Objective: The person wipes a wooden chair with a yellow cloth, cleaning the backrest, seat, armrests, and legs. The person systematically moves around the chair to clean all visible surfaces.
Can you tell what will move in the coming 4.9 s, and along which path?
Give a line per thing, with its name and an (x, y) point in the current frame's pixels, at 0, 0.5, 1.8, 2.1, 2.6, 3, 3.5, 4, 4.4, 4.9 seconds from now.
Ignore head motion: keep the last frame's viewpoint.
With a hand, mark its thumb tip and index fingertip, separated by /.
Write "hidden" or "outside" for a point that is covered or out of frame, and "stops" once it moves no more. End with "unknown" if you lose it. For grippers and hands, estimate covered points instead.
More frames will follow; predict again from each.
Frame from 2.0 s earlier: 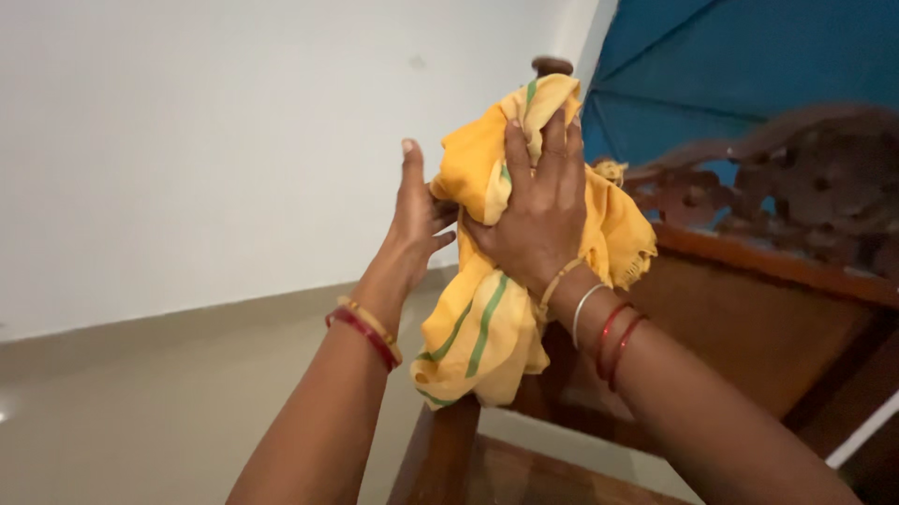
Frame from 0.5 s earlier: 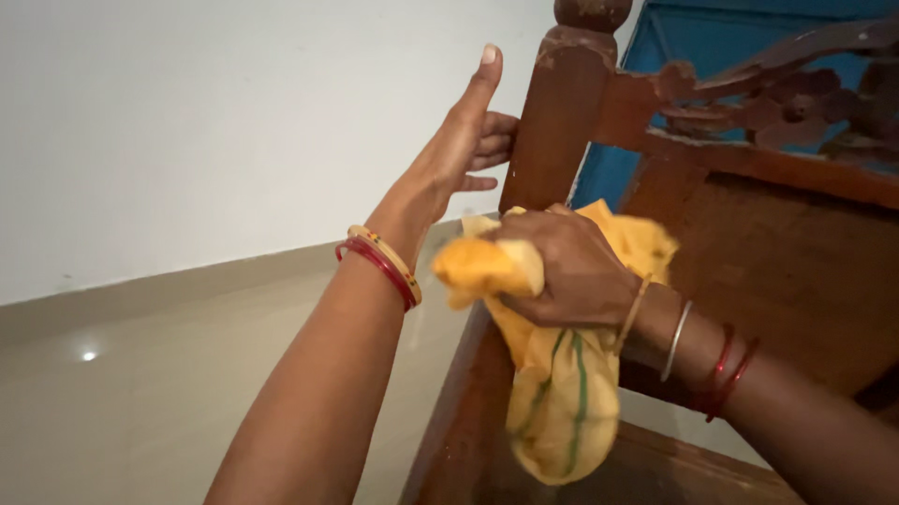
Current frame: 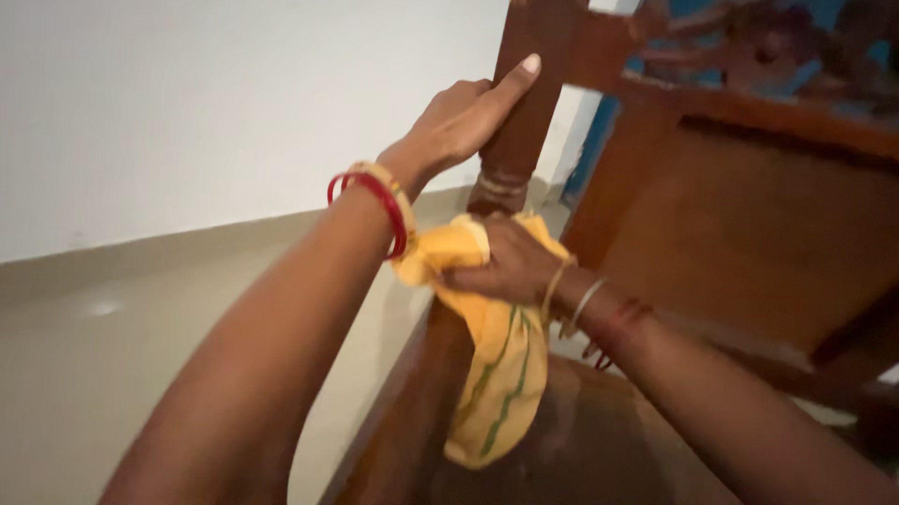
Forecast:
yellow cloth with green stripes: (492, 323) (447, 433) outside outside outside outside outside hidden hidden hidden
left hand: (527, 67)/(497, 111) (438, 186)/(369, 194) outside outside/(820, 498) outside/(789, 482) outside/(805, 493) outside outside outside unknown
right hand: (448, 282)/(446, 254) (362, 409)/(389, 364) outside outside outside outside outside unknown

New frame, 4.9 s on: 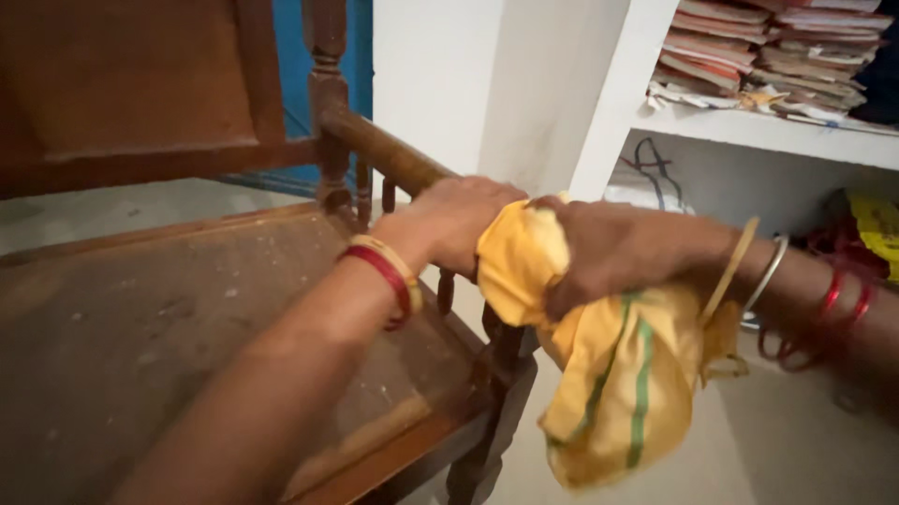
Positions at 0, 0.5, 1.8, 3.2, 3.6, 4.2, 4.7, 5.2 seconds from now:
yellow cloth with green stripes: (611, 337) (604, 336) outside (135, 345) (270, 242) (110, 278) (288, 234) (288, 260)
left hand: (481, 267)/(514, 207) (479, 301)/(503, 202) outside (1, 319)/outside (22, 282)/(1, 277) outside outside outside
right hand: (550, 318)/(533, 231) (589, 260)/(569, 278) outside (83, 352)/(79, 302) (188, 268)/(195, 232) (106, 274)/(94, 235) (292, 228)/(292, 203) (290, 259)/(305, 234)

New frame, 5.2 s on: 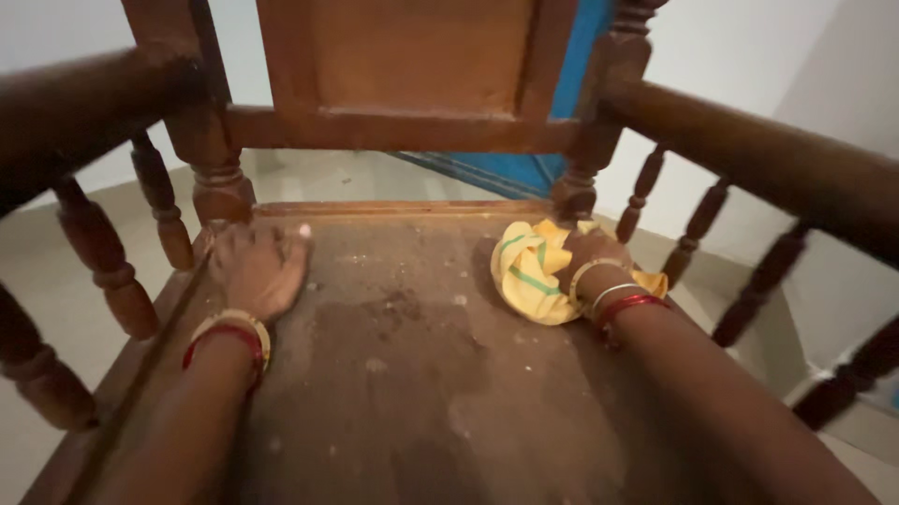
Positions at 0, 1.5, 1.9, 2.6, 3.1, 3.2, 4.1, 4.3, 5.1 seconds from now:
yellow cloth with green stripes: (551, 271) (368, 271) (255, 237) (230, 294) (233, 311) (213, 311) (160, 368) (194, 406) (497, 459)
left hand: (304, 236)/(275, 228) (248, 249)/(234, 248) (187, 252)/(198, 257) (155, 244)/(123, 267) (204, 262)/(126, 259) (208, 297)/(124, 274) (110, 339)/outside (159, 379)/(55, 338) outside/(366, 377)
right hand: (556, 271)/(574, 244) (337, 247)/(341, 233) (245, 202)/(247, 188) (191, 260)/(196, 239) (180, 277)/(189, 267) (171, 273)/(173, 261) (71, 369)/(75, 297) (136, 392)/(120, 324) (568, 135)/(387, 173)

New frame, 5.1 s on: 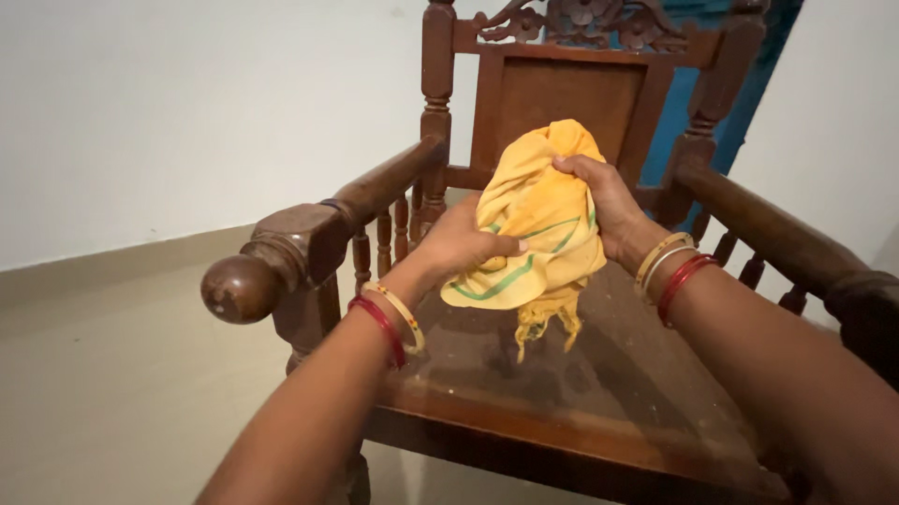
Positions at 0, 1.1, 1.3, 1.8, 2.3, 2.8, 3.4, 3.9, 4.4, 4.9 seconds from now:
yellow cloth with green stripes: (537, 224) (484, 324) (512, 290) (538, 331) (565, 310) (506, 316) (399, 240) (390, 236) (405, 275) (388, 300)
left hand: (528, 242)/(514, 205) (417, 274)/(407, 243) (414, 277)/(405, 250) (411, 276)/(406, 256) (404, 253)/(398, 244) (382, 214)/(378, 220) (355, 208)/(366, 206) (369, 213)/(364, 213) (394, 220)/(375, 205) (414, 180)/(390, 174)
right hand: (559, 152)/(532, 160) (442, 319)/(455, 271) (491, 283)/(502, 256) (483, 328)/(512, 287) (541, 303)/(538, 274) (485, 310)/(478, 277) (385, 225)/(403, 210) (380, 210)/(384, 198) (396, 242)/(392, 235) (368, 264)/(380, 238)

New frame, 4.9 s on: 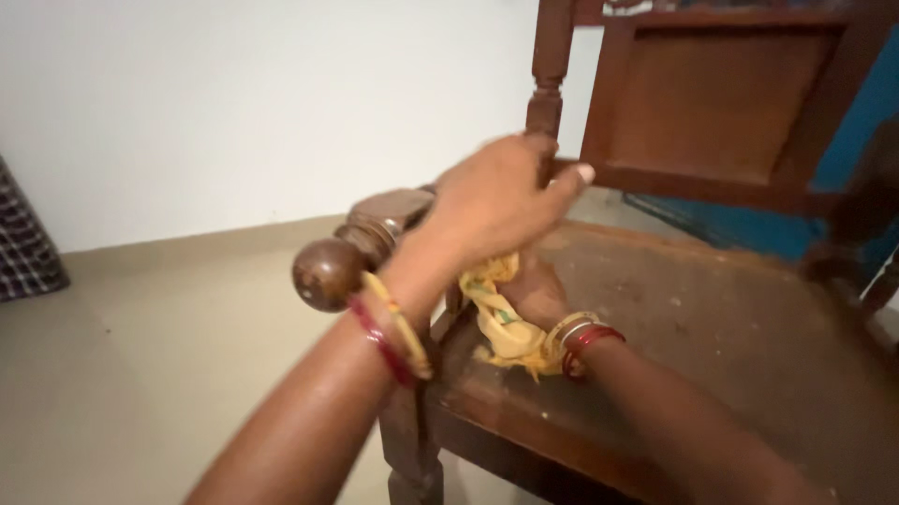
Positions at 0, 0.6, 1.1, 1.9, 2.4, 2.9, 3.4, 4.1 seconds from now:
yellow cloth with green stripes: (503, 311) (474, 313) (501, 360) (428, 380) (562, 425) outside (701, 341) (828, 341)
left hand: (571, 172)/(530, 163) (442, 245)/(422, 201) (425, 228)/(417, 203) (445, 175)/(416, 199) (577, 278)/(543, 238) (684, 347)/(642, 321) (618, 354)/(588, 327) (603, 351)/(580, 323)
right hand: (483, 268)/(497, 239) (455, 290)/(472, 264) (478, 370)/(454, 325) (421, 363)/(442, 296) (514, 398)/(502, 350) (847, 449)/(843, 387) (660, 327)/(648, 296) (836, 305)/(837, 296)

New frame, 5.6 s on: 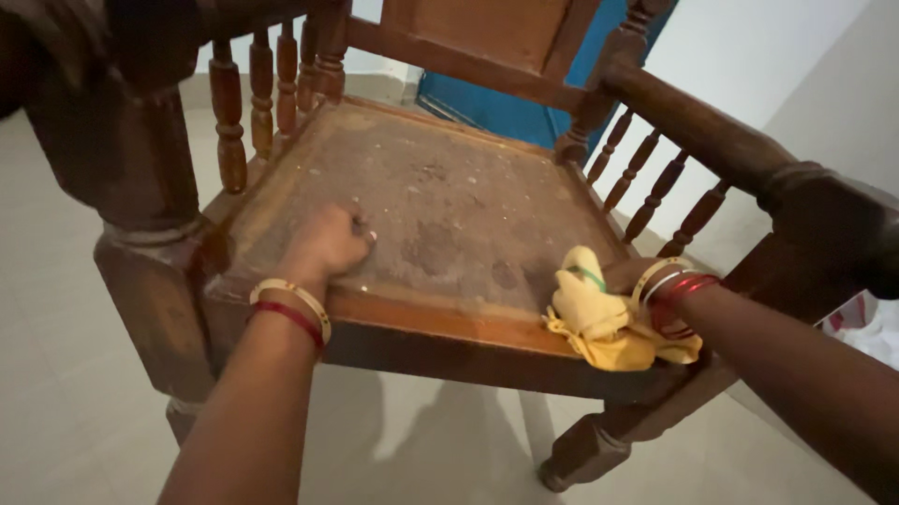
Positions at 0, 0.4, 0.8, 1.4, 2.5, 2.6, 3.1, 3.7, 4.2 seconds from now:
yellow cloth with green stripes: (607, 316) (549, 309) (441, 308) (346, 319) (373, 284) (369, 281) (227, 216) (226, 274) (316, 432)
left hand: (369, 237)/(358, 218) (325, 211)/(310, 218) (147, 314)/(136, 309) outside outside outside outside outside outside
right hand: (577, 271)/(575, 272) (524, 280)/(497, 271) (404, 371)/(359, 294) (205, 403)/(123, 342) (269, 349)/(221, 335) (266, 354)/(222, 340) (155, 297)/(115, 234) (197, 371)/(139, 331) (238, 467)/(185, 458)

